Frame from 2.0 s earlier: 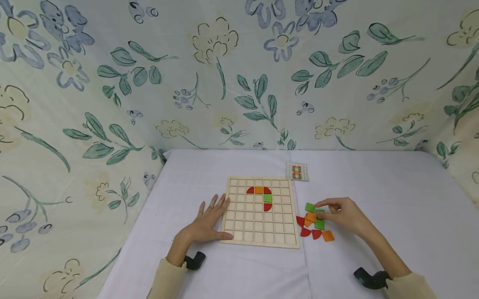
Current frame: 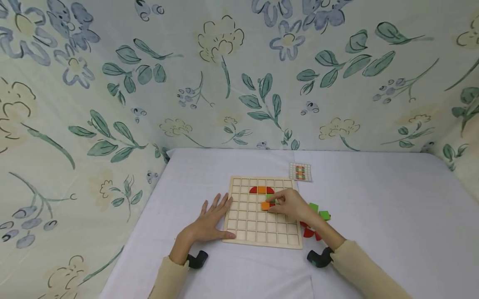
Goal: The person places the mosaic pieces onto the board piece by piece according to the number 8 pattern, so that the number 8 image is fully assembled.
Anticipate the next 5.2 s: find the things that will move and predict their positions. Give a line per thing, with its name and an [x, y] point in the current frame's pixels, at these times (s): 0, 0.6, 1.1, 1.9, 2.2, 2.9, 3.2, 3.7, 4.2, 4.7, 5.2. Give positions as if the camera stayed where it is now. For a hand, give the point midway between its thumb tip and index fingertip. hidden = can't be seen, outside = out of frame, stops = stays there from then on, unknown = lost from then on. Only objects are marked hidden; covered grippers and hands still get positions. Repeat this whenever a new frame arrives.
red quarter-circle tile: [303, 224] [303, 224] [303, 224] [303, 224] [303, 224] [303, 220] [303, 218] [305, 216] [307, 216] [302, 212] [269, 209]
right hand: [271, 208] [269, 208] [267, 209] [294, 207] [314, 214] [307, 222] [309, 222] [311, 219] [312, 220] [307, 216] [273, 212]

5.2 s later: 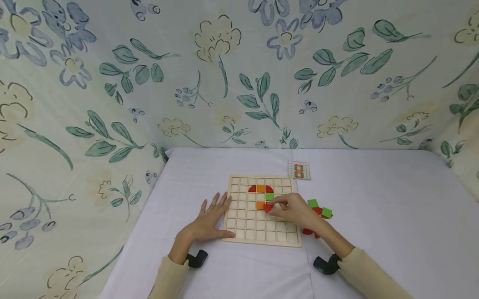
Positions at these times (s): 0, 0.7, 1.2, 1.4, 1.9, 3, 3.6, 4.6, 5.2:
red quarter-circle tile: [268, 208] [254, 205] stops
green square tile: [327, 213] [327, 213] [327, 213] [327, 213] [327, 213] [327, 213] [327, 213] [324, 211] [301, 206]
right hand: [272, 211] [257, 208] [257, 206] [256, 207] [256, 208] [282, 206] [325, 211] [332, 215] [308, 208]

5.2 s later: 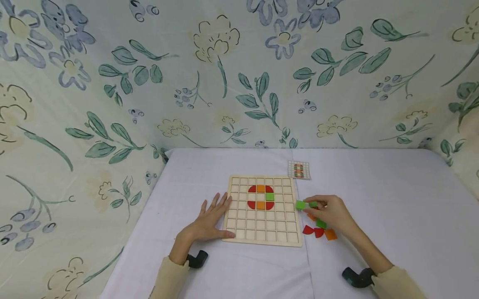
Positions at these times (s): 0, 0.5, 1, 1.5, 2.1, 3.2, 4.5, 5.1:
green square tile: [301, 205] [270, 195] [257, 195] [255, 196] stops
right hand: [308, 208] [276, 197] [263, 196] [261, 197] [260, 197] [278, 196] [328, 215] [331, 214]

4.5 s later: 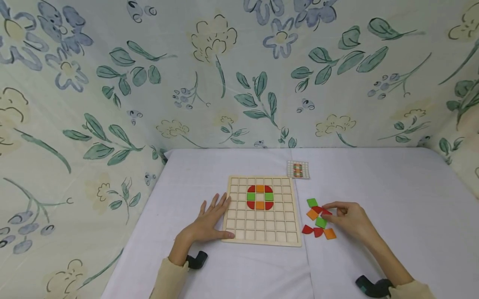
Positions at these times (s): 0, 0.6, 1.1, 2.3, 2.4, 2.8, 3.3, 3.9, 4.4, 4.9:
red quarter-circle tile: [326, 213] [328, 210] [328, 208] [322, 207] [316, 206] [283, 212] [271, 214] stops
right hand: [328, 214] [331, 213] [336, 212] [328, 211] [322, 210] [288, 215] [275, 218] stops

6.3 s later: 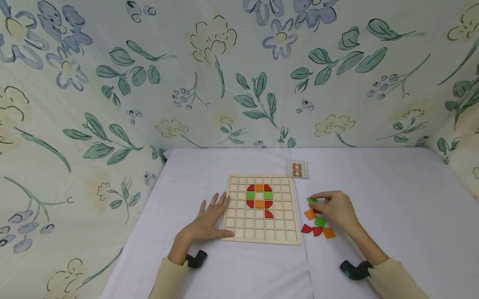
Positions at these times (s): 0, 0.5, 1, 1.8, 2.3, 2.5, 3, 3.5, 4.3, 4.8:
green square tile: [312, 200] [314, 198] [312, 197] [320, 196] [319, 196] [318, 196] [287, 213] [271, 224] stops
right hand: [316, 204] [319, 200] [317, 199] [327, 198] [327, 198] [325, 199] [292, 215] [277, 227] stops

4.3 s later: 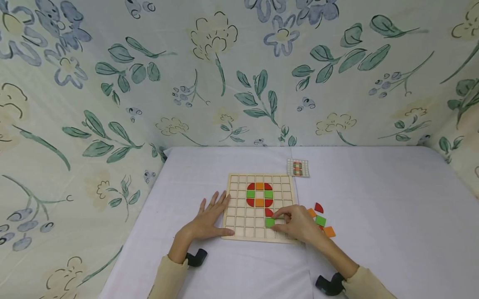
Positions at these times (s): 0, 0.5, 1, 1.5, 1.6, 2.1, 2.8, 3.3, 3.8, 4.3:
right hand: [275, 226] [276, 225] [287, 219] [326, 215] [327, 214] [324, 210] [328, 212] [333, 213] [329, 212] [323, 209]

